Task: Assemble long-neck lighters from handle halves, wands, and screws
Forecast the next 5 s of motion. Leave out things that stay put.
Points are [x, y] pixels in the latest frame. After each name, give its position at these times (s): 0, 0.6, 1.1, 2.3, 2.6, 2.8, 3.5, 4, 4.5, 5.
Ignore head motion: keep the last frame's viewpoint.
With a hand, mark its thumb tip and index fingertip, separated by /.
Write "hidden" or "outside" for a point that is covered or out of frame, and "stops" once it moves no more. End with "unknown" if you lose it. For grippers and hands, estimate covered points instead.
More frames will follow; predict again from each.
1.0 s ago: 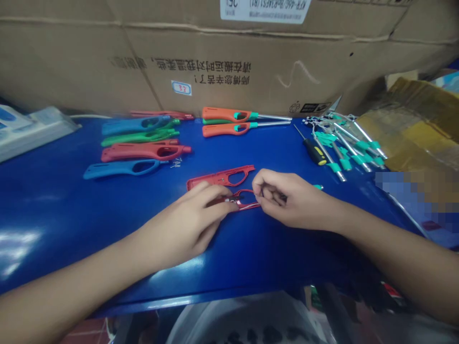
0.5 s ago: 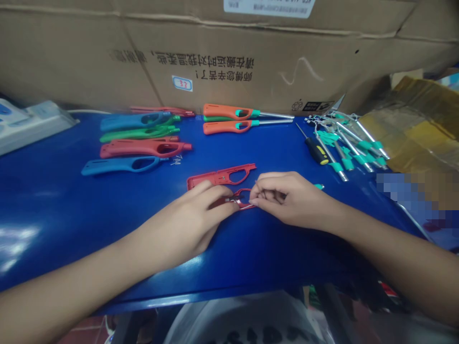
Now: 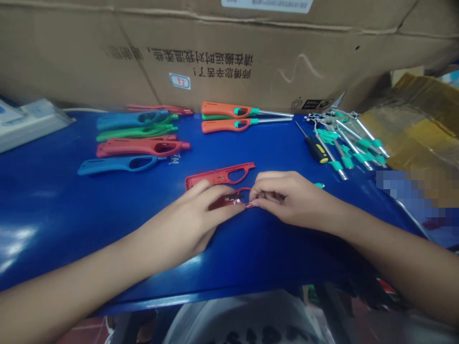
right hand: [254, 200]/[254, 206] [254, 200]/[251, 207] [253, 203]/[250, 208] [252, 203]/[249, 210] [252, 202]/[251, 208] [253, 204]/[247, 208] [258, 203]/[253, 207] [260, 203]/[259, 210] [262, 204]/[260, 213] [261, 199]/[259, 209]

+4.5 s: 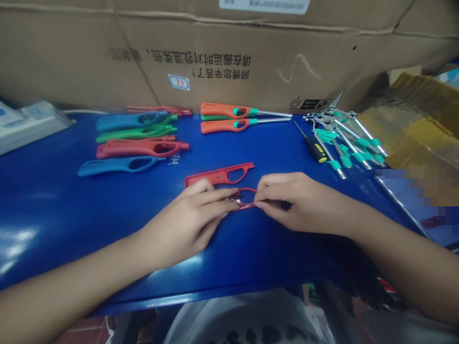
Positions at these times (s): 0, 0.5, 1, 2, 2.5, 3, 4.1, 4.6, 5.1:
green plastic trigger: hidden hidden hidden hidden hidden hidden [285, 169] [261, 181] [244, 200]
left hand: [223, 213]/[244, 208] [225, 214]/[243, 208] [225, 212]/[243, 203] [224, 214]/[246, 207] [221, 213]/[244, 213] [224, 219]/[242, 218] [227, 218]/[228, 221] [227, 218]/[225, 221] [229, 213]/[235, 204]
right hand: [260, 203]/[259, 213] [260, 199]/[257, 208] [258, 206]/[252, 202] [270, 197]/[274, 196] [270, 182]/[274, 182] [327, 136]/[324, 133] [276, 151]/[276, 149] [264, 188]/[268, 180] [253, 202]/[251, 205]

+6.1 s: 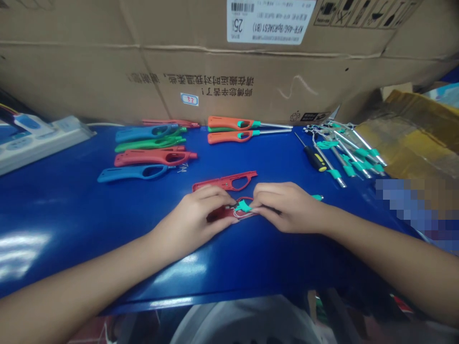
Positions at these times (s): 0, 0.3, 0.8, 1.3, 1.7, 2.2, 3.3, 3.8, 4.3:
left hand: [237, 219]/[238, 207] [237, 219]/[238, 206] [237, 218]/[238, 207] [237, 220]/[244, 207] [226, 223]/[242, 205] [227, 220]/[242, 206] [226, 217]/[232, 209] stops
right hand: [254, 209]/[254, 213] [256, 209]/[252, 213] [255, 211]/[250, 214] [257, 213]/[251, 213] [261, 217]/[250, 211] [322, 146]/[313, 142] [354, 134]/[342, 128] [334, 143]/[324, 135] [326, 141]/[326, 138]

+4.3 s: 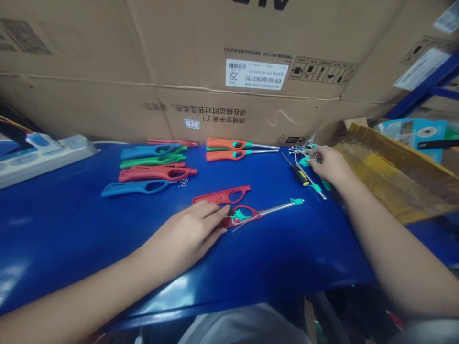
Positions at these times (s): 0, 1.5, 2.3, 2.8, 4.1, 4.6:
clear lighter gas tank: hidden [259, 187] [241, 212] [240, 215] [231, 214] [232, 215]
left hand: [223, 227]/[231, 214] [226, 224]/[238, 203] [233, 221]/[240, 220] [233, 222]/[242, 220] [233, 216]/[237, 213] [233, 216]/[238, 216]
right hand: [308, 160]/[308, 158] [266, 178]/[265, 173] [248, 218]/[241, 211] [251, 214]/[242, 208] [249, 215]/[250, 211] [247, 217]/[252, 219]

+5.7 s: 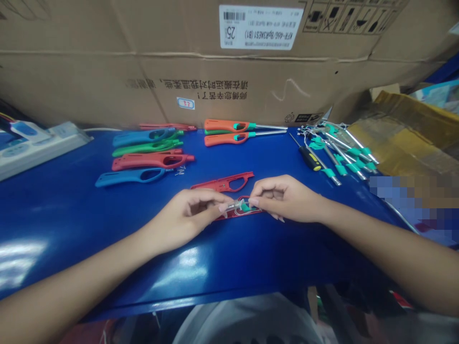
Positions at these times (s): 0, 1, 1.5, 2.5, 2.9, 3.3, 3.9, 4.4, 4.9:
right hand: [246, 209]/[255, 208] [246, 204]/[249, 207] [245, 205]/[248, 209] [245, 201]/[249, 201] [246, 199]/[249, 202] [246, 199]/[249, 204] [245, 198]/[249, 200] stops

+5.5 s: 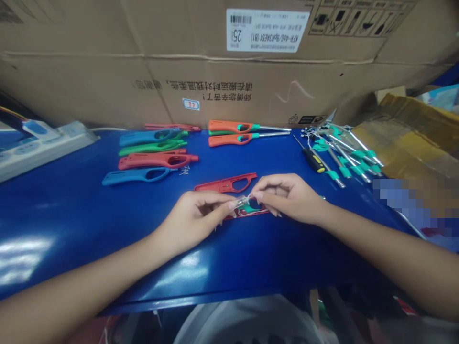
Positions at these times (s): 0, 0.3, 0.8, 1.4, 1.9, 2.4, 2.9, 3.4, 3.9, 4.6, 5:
clear lighter gas tank: [239, 203] [233, 206] [227, 212] [227, 213] [227, 212] [227, 212] [227, 213] [228, 213] [227, 212] [228, 216] [228, 216]
left hand: [239, 204]/[242, 207] [232, 208]/[230, 210] [228, 214]/[230, 213] [226, 217]/[232, 217] [227, 216]/[231, 215] [225, 217]/[231, 216] [226, 217]/[233, 215] [226, 215]/[224, 217] [223, 215]/[223, 217] [226, 219]/[229, 219] [226, 219]/[232, 219]
right hand: [251, 197]/[253, 198] [254, 190]/[253, 192] [255, 190]/[253, 192] [256, 226]/[237, 214] [256, 218]/[236, 212] [256, 219]/[235, 213] [258, 225]/[234, 212] [257, 227]/[233, 210] [254, 227]/[233, 209] [252, 227]/[231, 212] [252, 231]/[232, 213]

